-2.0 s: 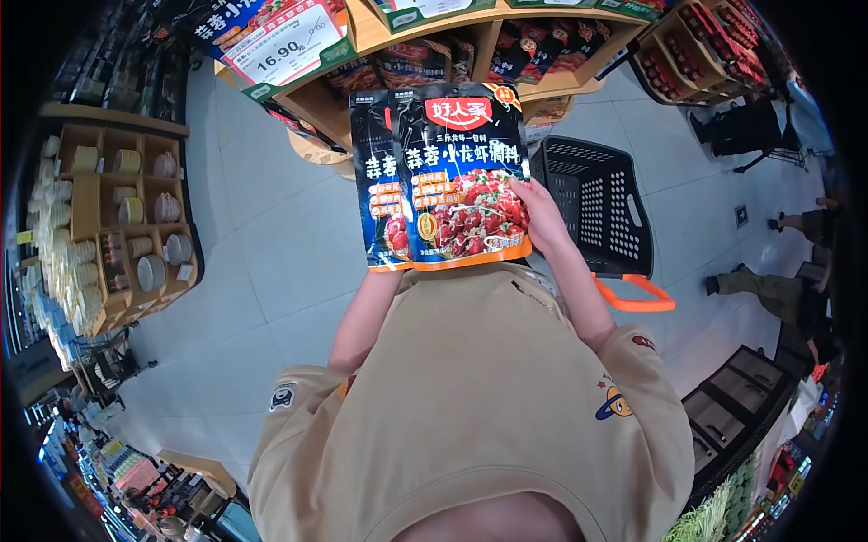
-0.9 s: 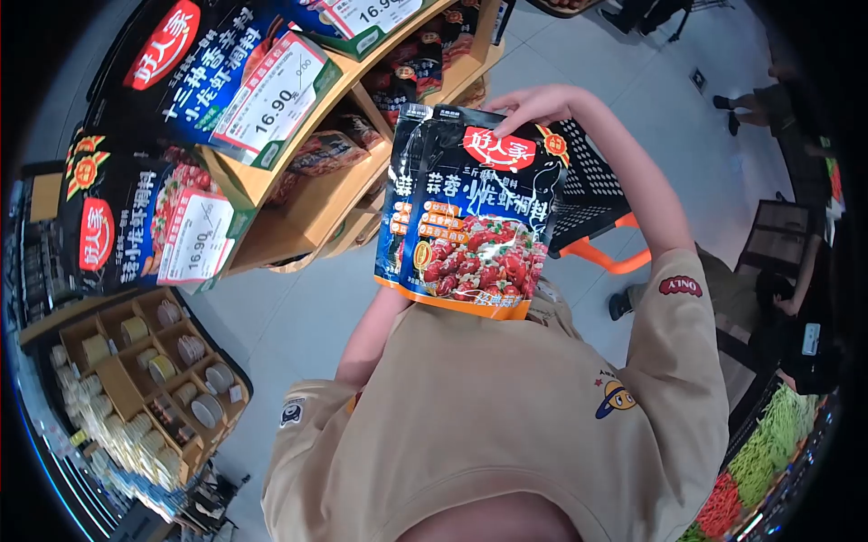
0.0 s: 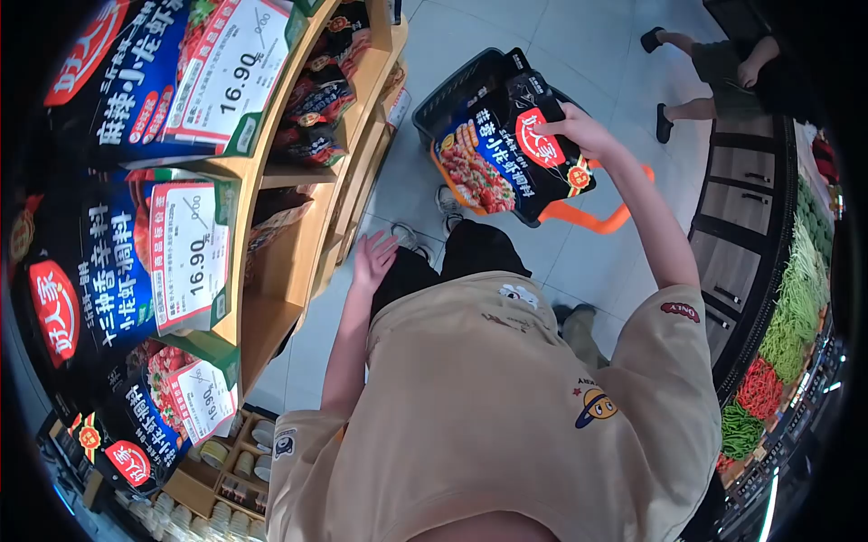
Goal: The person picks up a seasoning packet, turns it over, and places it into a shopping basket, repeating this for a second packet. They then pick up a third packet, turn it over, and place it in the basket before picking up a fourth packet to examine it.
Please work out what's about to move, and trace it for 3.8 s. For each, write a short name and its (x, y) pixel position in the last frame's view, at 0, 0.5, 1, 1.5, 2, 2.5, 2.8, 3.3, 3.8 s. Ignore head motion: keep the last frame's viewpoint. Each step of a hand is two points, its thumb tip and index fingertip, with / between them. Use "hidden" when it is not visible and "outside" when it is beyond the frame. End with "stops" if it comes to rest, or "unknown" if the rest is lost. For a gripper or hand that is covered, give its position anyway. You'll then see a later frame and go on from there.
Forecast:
pair of orange-trimmed garlic seasoning packets: (509, 146) (511, 130) (490, 158) (482, 147) hidden hidden hidden hidden hidden
orange-trimmed garlic seasoning packet: hidden hidden hidden hidden (279, 208) (278, 230) (286, 236) (335, 307) (328, 316)
left hand: (364, 235)/(384, 233) (371, 312)/(375, 314) (390, 346)/(394, 351) (387, 313)/(393, 315) (374, 313)/(376, 308) (346, 351)/(346, 342) (333, 358)/(331, 348) (320, 354)/(318, 335) (318, 362)/(315, 347)
right hand: (534, 132)/(531, 126) (523, 127)/(526, 128) (497, 158)/(502, 162) (496, 150)/(500, 153) (414, 153)/(407, 153) (284, 225)/(288, 214) (286, 235)/(291, 229) (334, 278)/(330, 279) (344, 302)/(339, 293)

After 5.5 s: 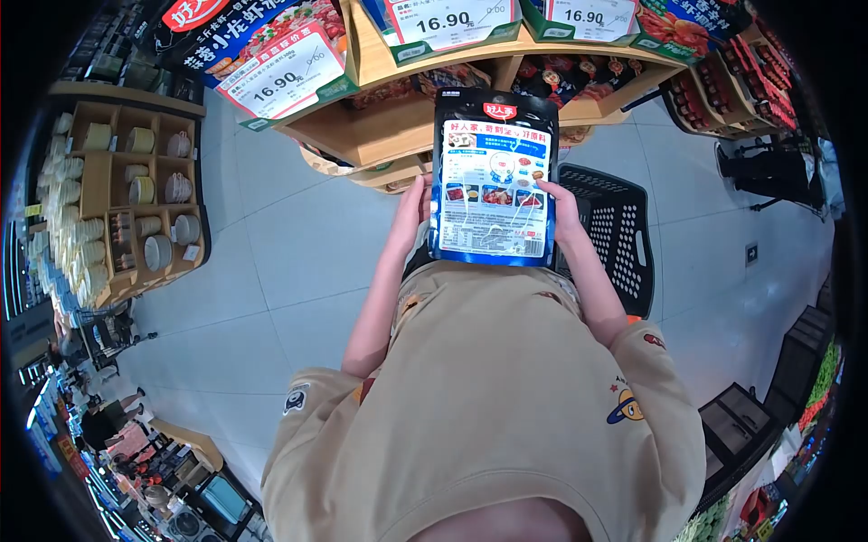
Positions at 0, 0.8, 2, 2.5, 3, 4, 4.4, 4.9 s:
orange-trimmed garlic seasoning packet: (494, 178) (483, 185) hidden (486, 176) (480, 172) (437, 183) (398, 196) (379, 198)
orange-trimmed garlic seasoning packet: hidden hidden hidden hidden hidden (472, 89) (441, 91) (455, 94)

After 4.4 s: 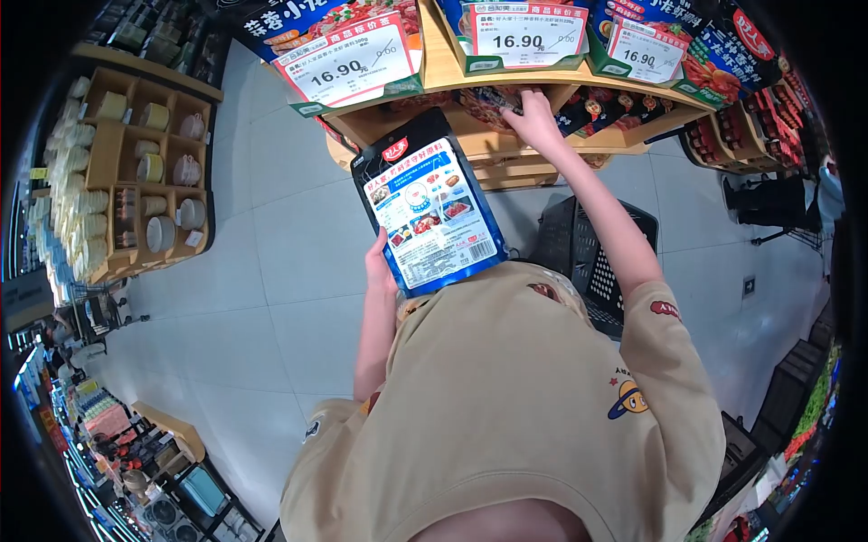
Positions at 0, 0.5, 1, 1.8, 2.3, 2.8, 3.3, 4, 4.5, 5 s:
orange-trimmed garlic seasoning packet: (429, 205) (410, 205) (404, 208) (510, 336) (523, 357) hidden hidden (523, 238) (518, 274) (490, 263)
orange-trimmed garlic seasoning packet: (488, 106) (498, 110) (511, 183) (588, 296) (582, 299) (586, 321) (561, 315) (554, 305) (588, 311) (596, 318)
left hand: (382, 228)/(404, 217) (366, 227)/(389, 214) (364, 218)/(384, 216) (530, 272)/(537, 267) (517, 287)/(532, 284) (519, 294)/(534, 290) (505, 285)/(521, 293) (517, 287)/(532, 286) (492, 276)/(505, 269) (451, 259)/(465, 253)
right hand: (504, 106)/(516, 88) (502, 87)/(508, 72) (540, 173)/(543, 178) (638, 227)/(617, 206) (628, 235)/(610, 214) (645, 276)/(620, 252) (612, 344)/(637, 328) (543, 345)/(578, 302) (604, 339)/(593, 331) (624, 351)/(613, 337)

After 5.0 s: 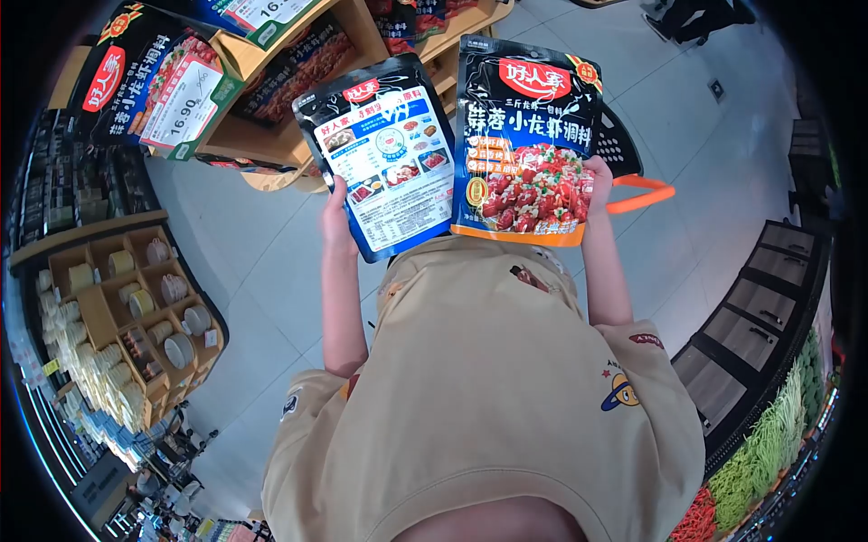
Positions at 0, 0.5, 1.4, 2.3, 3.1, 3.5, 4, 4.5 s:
orange-trimmed garlic seasoning packet: (382, 160) (400, 161) hidden hidden hidden hidden hidden hidden
orange-trimmed garlic seasoning packet: (526, 144) (527, 152) (534, 177) (595, 111) (547, 155) (540, 148) stops
left hand: (339, 176)/(358, 168) (360, 171)/(384, 164) (503, 175)/(499, 171) (483, 142)/(482, 137) (420, 249)/(420, 251) (425, 245)/(427, 245) (442, 239)/(443, 236) (437, 297)/(439, 295)
right hand: (585, 161)/(560, 151) (587, 168)/(565, 160) (590, 158)/(627, 129) (610, 111)/(610, 113) (560, 157)/(564, 161) (553, 163)/(554, 166) (528, 153)/(523, 157) (474, 102)/(475, 102)

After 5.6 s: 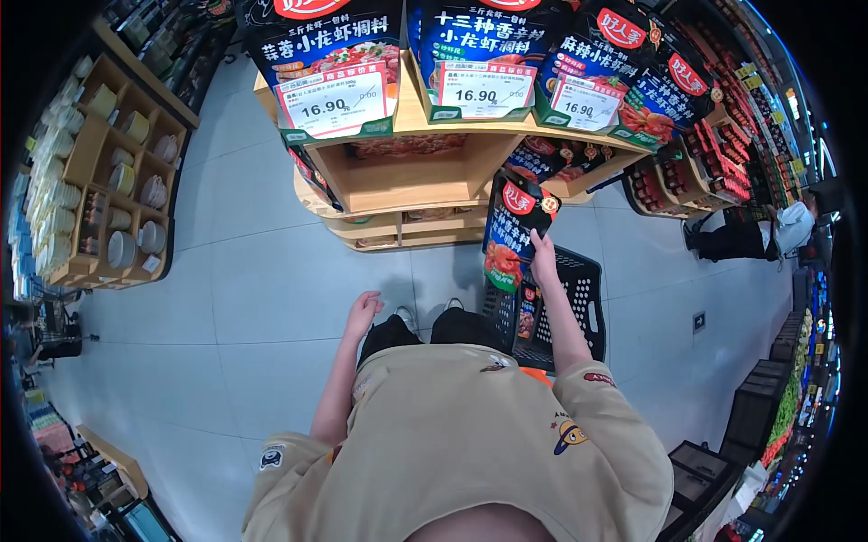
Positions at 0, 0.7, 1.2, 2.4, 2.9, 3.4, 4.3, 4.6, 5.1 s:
green-trimmed thirteen-spice seasoning packet: (515, 230) (462, 235) (423, 225) (426, 231) (430, 231) (416, 236) (410, 238) stops
left hand: (374, 298)/(378, 293) (409, 251)/(437, 252) (379, 250)/(408, 246) (380, 254)/(409, 248) (402, 257)/(374, 234) (383, 243)/(430, 240) (379, 249)/(417, 238) stops
right hand: (533, 230)/(528, 223) (528, 220)/(498, 219) (460, 285)/(452, 257) unknown

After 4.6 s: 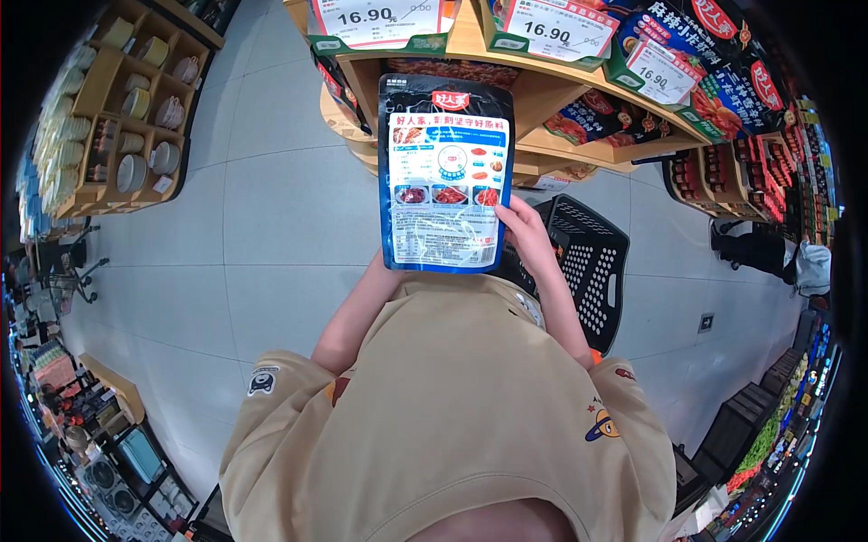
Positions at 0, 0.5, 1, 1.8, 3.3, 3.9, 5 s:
green-trimmed thirteen-spice seasoning packet: (445, 173) (441, 175) (475, 182) (497, 181) (474, 190) hidden (424, 159)
green-trimmed thirteen-spice seasoning packet: (582, 118) (582, 118) (582, 118) (582, 118) (587, 137) (603, 192) (483, 201)
left hand: (407, 182)/(454, 177) (403, 183)/(453, 179) (466, 221)/(458, 174) (442, 181)/(463, 184) (445, 214)/(462, 207) unknown
right hand: (498, 207)/(488, 199) (497, 209)/(492, 194) (466, 228)/(479, 192) (544, 204)/(532, 203) (592, 148)/(592, 146) (625, 207)/(619, 198) (528, 196)/(519, 191)

